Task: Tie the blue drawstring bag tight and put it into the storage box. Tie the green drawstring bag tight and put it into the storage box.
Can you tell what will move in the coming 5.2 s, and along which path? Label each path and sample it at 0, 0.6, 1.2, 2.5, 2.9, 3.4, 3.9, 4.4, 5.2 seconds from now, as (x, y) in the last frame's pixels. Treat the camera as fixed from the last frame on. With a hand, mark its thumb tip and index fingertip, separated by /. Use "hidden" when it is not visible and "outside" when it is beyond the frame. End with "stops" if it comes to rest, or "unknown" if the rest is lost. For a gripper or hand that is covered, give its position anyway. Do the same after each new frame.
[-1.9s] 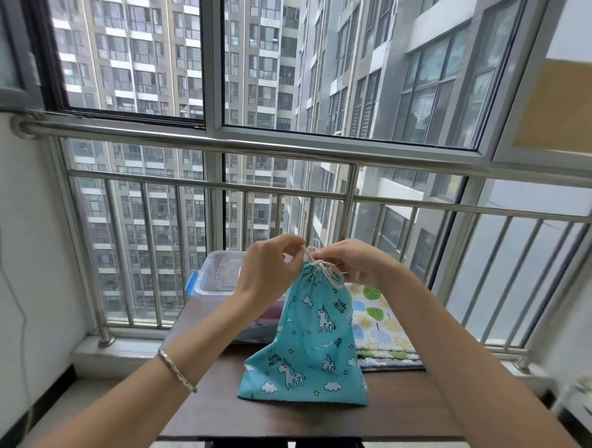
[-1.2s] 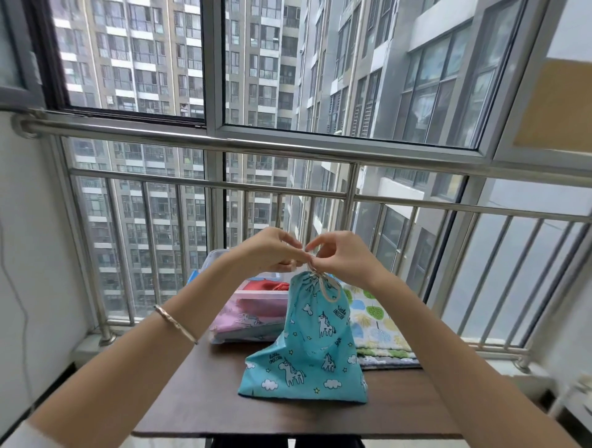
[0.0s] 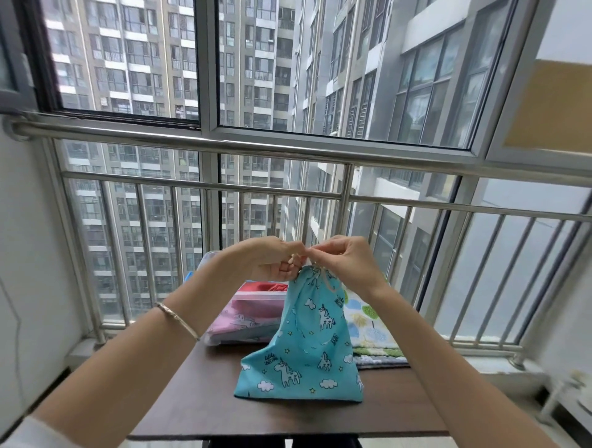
turquoise unicorn drawstring bag: hidden hidden (335, 237) (266, 240) (262, 249) (259, 263) (216, 300) stops
green tree-print drawstring bag: (368, 325) (368, 325) (368, 325) (368, 325) (368, 325) (368, 325) (368, 325) (376, 304) (388, 252)
left hand: (312, 254)/(307, 264) (293, 264)/(295, 270) (268, 240)/(287, 253) (231, 293)/(237, 262) (231, 304)/(256, 284) (236, 291)/(256, 290) (286, 259)/(298, 255) (346, 336)/(344, 334) (363, 231)/(366, 231)
right hand: (307, 251)/(309, 253) (347, 252)/(345, 263) (334, 143)/(326, 152) (311, 269)/(302, 262) (298, 279)/(297, 274) (280, 291)/(281, 292) (314, 259)/(300, 255) (411, 341)/(394, 337) (384, 236)/(371, 238)

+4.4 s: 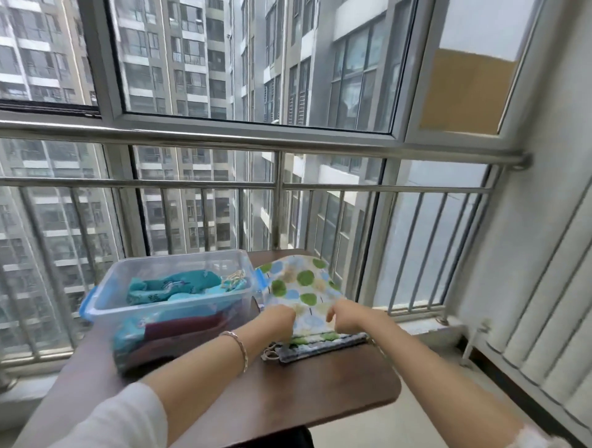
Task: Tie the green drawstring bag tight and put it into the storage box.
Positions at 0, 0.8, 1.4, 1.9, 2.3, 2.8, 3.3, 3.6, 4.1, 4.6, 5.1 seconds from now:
green tree-print drawstring bag: (301, 296) (303, 245) (276, 289) (208, 309) (199, 320) (201, 323) (201, 316) (199, 310) (201, 319) (202, 328) (204, 329)
left hand: (281, 329)/(281, 327) (290, 220)/(293, 220) (246, 177)/(254, 193) (154, 201)/(159, 216) (136, 215)/(134, 237) (192, 204)/(184, 221) (149, 195)/(142, 216) (126, 212)/(111, 233) (111, 206)/(139, 212) (168, 200)/(183, 204) (219, 201)/(225, 229)
right hand: (344, 323)/(329, 321) (314, 223)/(302, 226) (279, 185)/(302, 207) (239, 237)/(255, 248) (263, 249)/(278, 266) (236, 280)/(199, 242) (206, 252)/(221, 260) (242, 225)/(261, 251) (274, 203)/(277, 213) (258, 218)/(250, 210) (214, 217)/(203, 236)

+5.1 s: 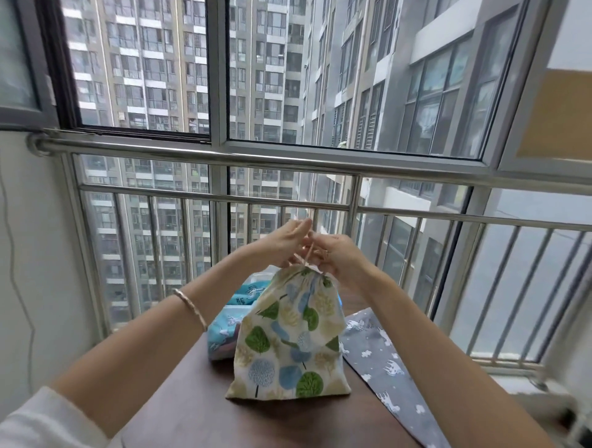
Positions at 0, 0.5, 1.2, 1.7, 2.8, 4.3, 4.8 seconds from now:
left hand: (315, 223)/(315, 247) (309, 241)/(310, 258) (284, 225)/(291, 242) (252, 203)/(262, 211) (307, 249)/(310, 259) (312, 253)/(311, 262) (312, 258)/(309, 259)
right hand: (307, 236)/(297, 252) (319, 236)/(323, 239) (366, 201)/(346, 213) (341, 213)/(331, 245) (309, 241)/(303, 249) (326, 252)/(325, 257) (313, 261)/(320, 286)

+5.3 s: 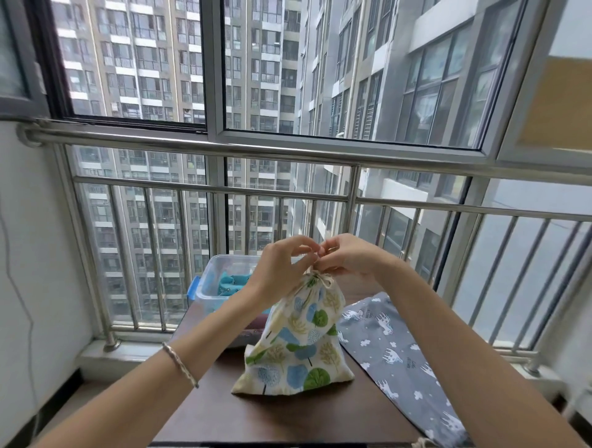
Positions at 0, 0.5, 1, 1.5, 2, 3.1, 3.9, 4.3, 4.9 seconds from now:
green tree-print drawstring bag: (298, 339) (296, 341) (295, 341) (295, 338) (299, 337) (263, 202) (271, 272) (266, 280) (266, 284)
left hand: (316, 257)/(320, 249) (313, 264)/(310, 250) (314, 264)/(315, 251) (316, 259)/(313, 261) (313, 261)/(314, 268) (271, 251)/(278, 255) (248, 281)/(252, 269) (235, 298)/(253, 280) (241, 303)/(249, 285)
right hand: (316, 272)/(315, 264) (317, 262)/(307, 254) (311, 265)/(310, 269) (311, 267)/(310, 267) (316, 256)/(317, 263) (294, 123)/(298, 103) (312, 268)/(321, 277) (312, 289)/(282, 289) (306, 297)/(307, 302)

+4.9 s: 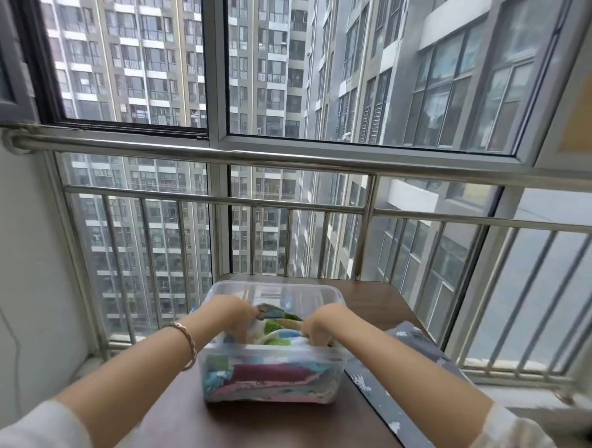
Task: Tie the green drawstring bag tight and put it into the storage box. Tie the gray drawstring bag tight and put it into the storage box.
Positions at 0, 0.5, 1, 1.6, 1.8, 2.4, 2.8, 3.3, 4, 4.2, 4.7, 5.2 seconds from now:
green tree-print drawstring bag: (276, 331) outside stops
gray unicorn drawstring bag: (398, 379) (398, 379) (443, 418) (432, 396) (393, 353) (324, 370) (307, 351) (309, 352) (312, 355) (312, 354) (306, 353) (313, 357)
left hand: (245, 341)/(255, 315) (319, 298)/(326, 284) outside (417, 384)/(417, 391) (381, 305)/(384, 313) (330, 263)/(336, 273) (298, 264)/(291, 282) (255, 277)/(265, 284) (250, 281)/(258, 297) (246, 284)/(258, 300) (271, 267)/(278, 293) (192, 233)/(192, 265)
right hand: (321, 334)/(322, 339) (348, 300)/(323, 299) (445, 351)/(420, 355) (416, 348)/(414, 363) (451, 298)/(420, 296) (343, 318)/(345, 319) (385, 291)/(378, 306) (362, 279)/(401, 299) (385, 255)/(420, 283) (385, 255)/(418, 284) (383, 263)/(415, 293) (439, 289)/(462, 300)

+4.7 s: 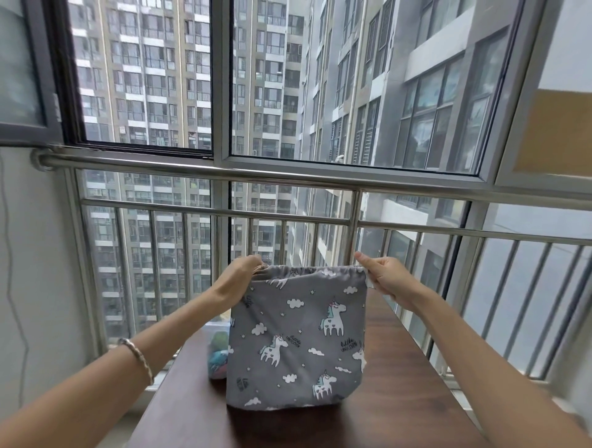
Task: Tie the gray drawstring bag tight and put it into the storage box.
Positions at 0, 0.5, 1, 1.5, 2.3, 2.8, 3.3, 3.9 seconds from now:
gray unicorn drawstring bag: (296, 337) (302, 341) (302, 365) (306, 374) (310, 377) (309, 366) (310, 365) (307, 373)
left hand: (267, 257)/(273, 278) (206, 231)/(205, 256) (265, 172)/(263, 202) (319, 185)/(324, 198) (326, 270)/(322, 288) (320, 263)/(314, 281) (321, 257)/(315, 278) (264, 279)/(265, 293)
right hand: (356, 255)/(379, 277) (401, 276)/(420, 287) (340, 238)/(324, 235) (303, 259)/(292, 283) (311, 246)/(307, 263) (331, 277)/(312, 271) (324, 248)/(310, 234) (379, 270)/(387, 278)

